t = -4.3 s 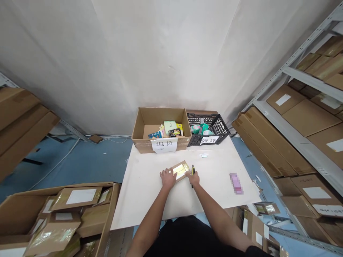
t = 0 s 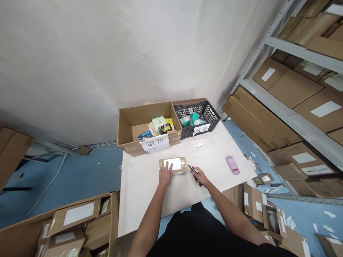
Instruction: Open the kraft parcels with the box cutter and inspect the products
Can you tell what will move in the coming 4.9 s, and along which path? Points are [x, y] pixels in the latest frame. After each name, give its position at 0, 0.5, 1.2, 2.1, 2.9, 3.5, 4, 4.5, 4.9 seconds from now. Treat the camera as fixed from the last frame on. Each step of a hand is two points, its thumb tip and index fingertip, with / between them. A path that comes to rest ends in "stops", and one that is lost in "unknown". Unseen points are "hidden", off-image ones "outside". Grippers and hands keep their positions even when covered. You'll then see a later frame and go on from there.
small kraft parcel with white label and paper filling: [173, 166] [173, 165] [171, 167] [181, 166] [183, 164] [183, 164] [185, 171] [188, 173] [188, 174]
black and yellow box cutter: [195, 176] [193, 172] [185, 157] hidden [202, 174] [205, 174] [208, 168] [209, 165] [209, 165]
left hand: [173, 171]/[172, 163] [173, 171]/[171, 163] [177, 177]/[173, 171] [179, 175]/[181, 164] [185, 171]/[185, 163] [185, 171]/[184, 164] [190, 175]/[186, 170] [189, 177]/[178, 173] [188, 175]/[180, 178]
right hand: [192, 171]/[191, 167] [190, 170]/[189, 167] [179, 159]/[188, 153] unknown

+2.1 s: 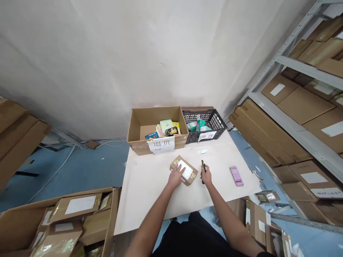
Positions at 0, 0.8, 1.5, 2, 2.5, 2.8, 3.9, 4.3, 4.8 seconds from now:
small kraft parcel with white label and paper filling: [184, 170] [186, 169] [186, 168] [188, 175] [190, 178] [190, 180] [193, 183] [192, 183] [195, 182]
black and yellow box cutter: hidden [205, 181] [207, 181] [210, 175] stops
left hand: [182, 179]/[184, 168] [188, 176]/[188, 168] [187, 175]/[187, 168] [192, 180]/[188, 175] [191, 182]/[180, 177] [190, 180]/[182, 183] [185, 184]/[186, 189] [179, 188]/[182, 190] [196, 189]/[195, 188]

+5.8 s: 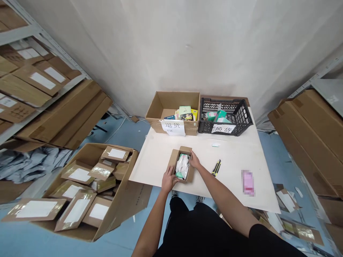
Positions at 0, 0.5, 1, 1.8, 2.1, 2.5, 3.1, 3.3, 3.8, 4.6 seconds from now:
small kraft parcel with white label and paper filling: [182, 166] [164, 154] [164, 152] [163, 154] [164, 153] [164, 152] [158, 150] [157, 150] [153, 150] [152, 150]
green product box: [181, 171] [181, 171] [182, 157] [181, 146] [180, 147] [178, 148] [188, 144] [192, 154] stops
left hand: [180, 181]/[178, 179] [164, 166]/[162, 165] [163, 165]/[162, 165] [164, 166]/[162, 165] [164, 166]/[162, 164] [163, 165]/[162, 164] [158, 163]/[156, 163] [155, 163]/[153, 163] [154, 157]/[157, 153] [183, 147]/[181, 141]
right hand: [190, 161]/[190, 150] [174, 148]/[173, 139] [165, 162]/[164, 150] [165, 146]/[165, 143] [162, 147]/[165, 141] [162, 150]/[163, 143] [176, 147]/[176, 137] [183, 154]/[182, 147] [187, 159]/[184, 151] [185, 157]/[190, 150]

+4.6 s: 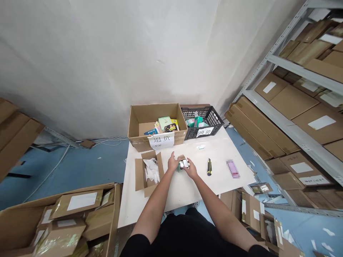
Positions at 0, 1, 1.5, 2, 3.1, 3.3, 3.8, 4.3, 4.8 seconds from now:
green product box: [182, 165] [183, 164] [183, 165] [184, 166] [199, 165] stops
light green bottle: hidden hidden [184, 162] [194, 145] [210, 141] [213, 139] [214, 137] [210, 137] [202, 138]
left hand: [179, 158]/[175, 152] [184, 170]/[183, 159] [184, 170]/[183, 160] [187, 163]/[181, 150] [215, 135]/[194, 118] [219, 136]/[197, 120] [222, 133]/[199, 116] [217, 132]/[194, 117] [209, 132]/[194, 117]
right hand: [184, 167]/[186, 158] [188, 165]/[185, 161] [183, 163]/[186, 159] [196, 139]/[199, 134] [212, 154]/[210, 130] [215, 156]/[214, 132] [214, 154]/[220, 129] [211, 151]/[214, 129] [202, 153]/[209, 131]

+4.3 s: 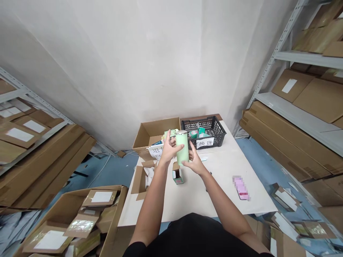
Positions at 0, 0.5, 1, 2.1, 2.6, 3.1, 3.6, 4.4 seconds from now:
light green bottle: [182, 148] [176, 149] [173, 163] hidden hidden hidden hidden hidden
left hand: [184, 144]/[169, 130] [177, 144]/[168, 130] [174, 156]/[171, 147] [176, 175]/[175, 170] [179, 181]/[179, 176] stops
right hand: [180, 162]/[190, 140] [176, 164]/[187, 142] [178, 175]/[180, 169] [180, 179]/[180, 174] [185, 179]/[184, 174] stops

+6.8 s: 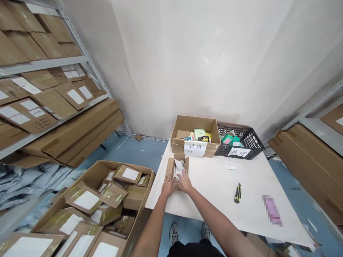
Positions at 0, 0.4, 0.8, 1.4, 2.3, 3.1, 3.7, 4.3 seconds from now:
small kraft parcel with white label and paper filling: [178, 171] [186, 170] [233, 163] outside hidden hidden hidden hidden
left hand: [176, 186]/[176, 180] [180, 181]/[183, 180] [223, 177]/[225, 177] outside [304, 212]/[314, 206] [106, 228]/[101, 215] [104, 210]/[99, 201] [113, 208]/[111, 199]
right hand: [178, 183]/[176, 177] [192, 183]/[190, 181] [238, 185]/[234, 182] outside [329, 223]/[331, 212] [126, 209]/[118, 201] [110, 192]/[102, 187] [120, 198]/[114, 194]

